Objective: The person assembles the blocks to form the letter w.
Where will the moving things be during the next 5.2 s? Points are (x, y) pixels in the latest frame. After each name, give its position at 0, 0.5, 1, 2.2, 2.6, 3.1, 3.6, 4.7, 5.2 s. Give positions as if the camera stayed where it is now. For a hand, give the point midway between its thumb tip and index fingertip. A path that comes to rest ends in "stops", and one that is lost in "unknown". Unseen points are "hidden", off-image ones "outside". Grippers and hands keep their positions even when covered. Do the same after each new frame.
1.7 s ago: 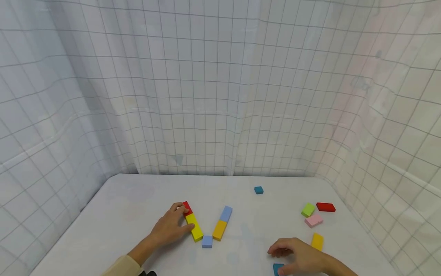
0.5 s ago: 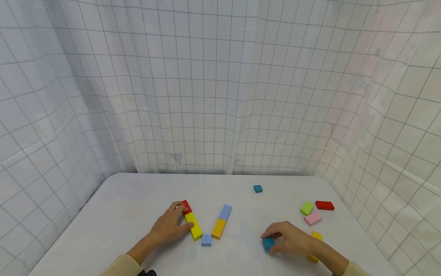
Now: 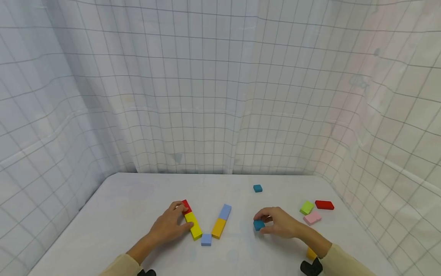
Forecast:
teal square block: (258, 225) (247, 209) (240, 203) (234, 203) stops
left hand: (183, 218) (183, 218) (184, 218) (184, 218) (184, 216) (190, 210) (216, 218) (219, 222) unknown
right hand: (249, 225) (237, 209) (230, 203) (225, 204) (224, 204) (231, 198) (255, 195) (297, 204) (295, 205)

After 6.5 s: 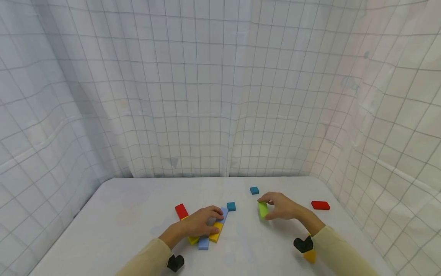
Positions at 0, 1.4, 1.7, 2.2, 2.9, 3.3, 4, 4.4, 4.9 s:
lime green block: (263, 210) (241, 218) stops
right hand: (254, 209) (231, 218) (235, 216) (235, 215) (235, 215) (235, 214) (238, 212) (251, 208) (270, 208)

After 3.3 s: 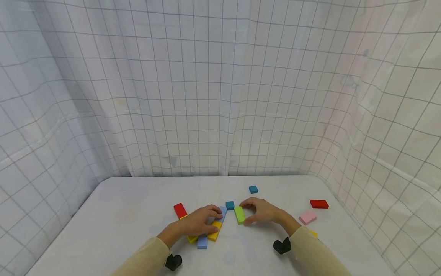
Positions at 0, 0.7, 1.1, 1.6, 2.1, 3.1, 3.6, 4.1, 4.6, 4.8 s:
pink block: (308, 218) (308, 218) (308, 218) (308, 218) (308, 218) (302, 215) (286, 210) (267, 217) (254, 226) (250, 230)
right hand: (234, 213) (237, 211) (250, 207) (269, 207) (292, 212) (291, 216) (275, 212) (256, 217) (243, 226) (240, 229)

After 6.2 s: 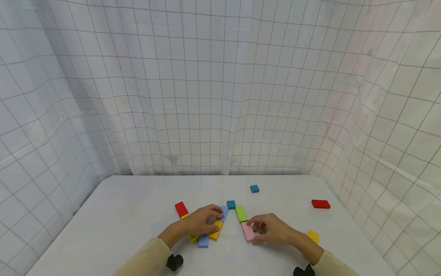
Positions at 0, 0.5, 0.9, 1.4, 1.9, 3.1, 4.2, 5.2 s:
teal square block: (254, 189) (254, 189) (254, 189) (254, 189) (254, 189) (255, 188) (259, 196) (259, 212)
right hand: (241, 232) (240, 231) (240, 231) (241, 228) (249, 202) (247, 189) (252, 198) (252, 212)

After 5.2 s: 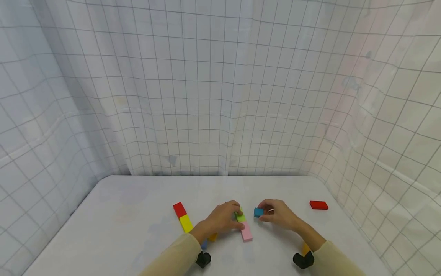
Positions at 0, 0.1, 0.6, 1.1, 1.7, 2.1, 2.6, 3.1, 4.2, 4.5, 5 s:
teal square block: (258, 212) (259, 214) (259, 235) (257, 243) stops
long golden-yellow block: (306, 249) (306, 249) (306, 249) (306, 249) (306, 249) (306, 249) (306, 249) (306, 249) (310, 247) (309, 244) (301, 238)
right hand: (251, 213) (251, 216) (252, 235) (249, 244) (249, 243) (249, 244) (249, 245) (259, 235) (297, 241) (300, 242) (291, 235)

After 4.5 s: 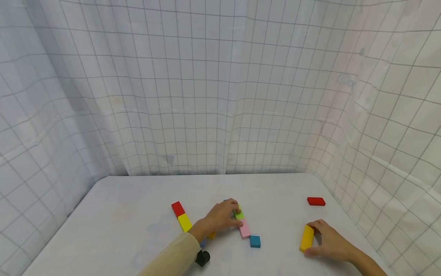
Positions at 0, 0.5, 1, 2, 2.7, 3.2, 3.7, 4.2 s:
long golden-yellow block: (307, 238) (298, 232) (280, 225) (265, 225) stops
right hand: (298, 238) (289, 231) (271, 225) (256, 225) (258, 224) (257, 224) (258, 222) (271, 208)

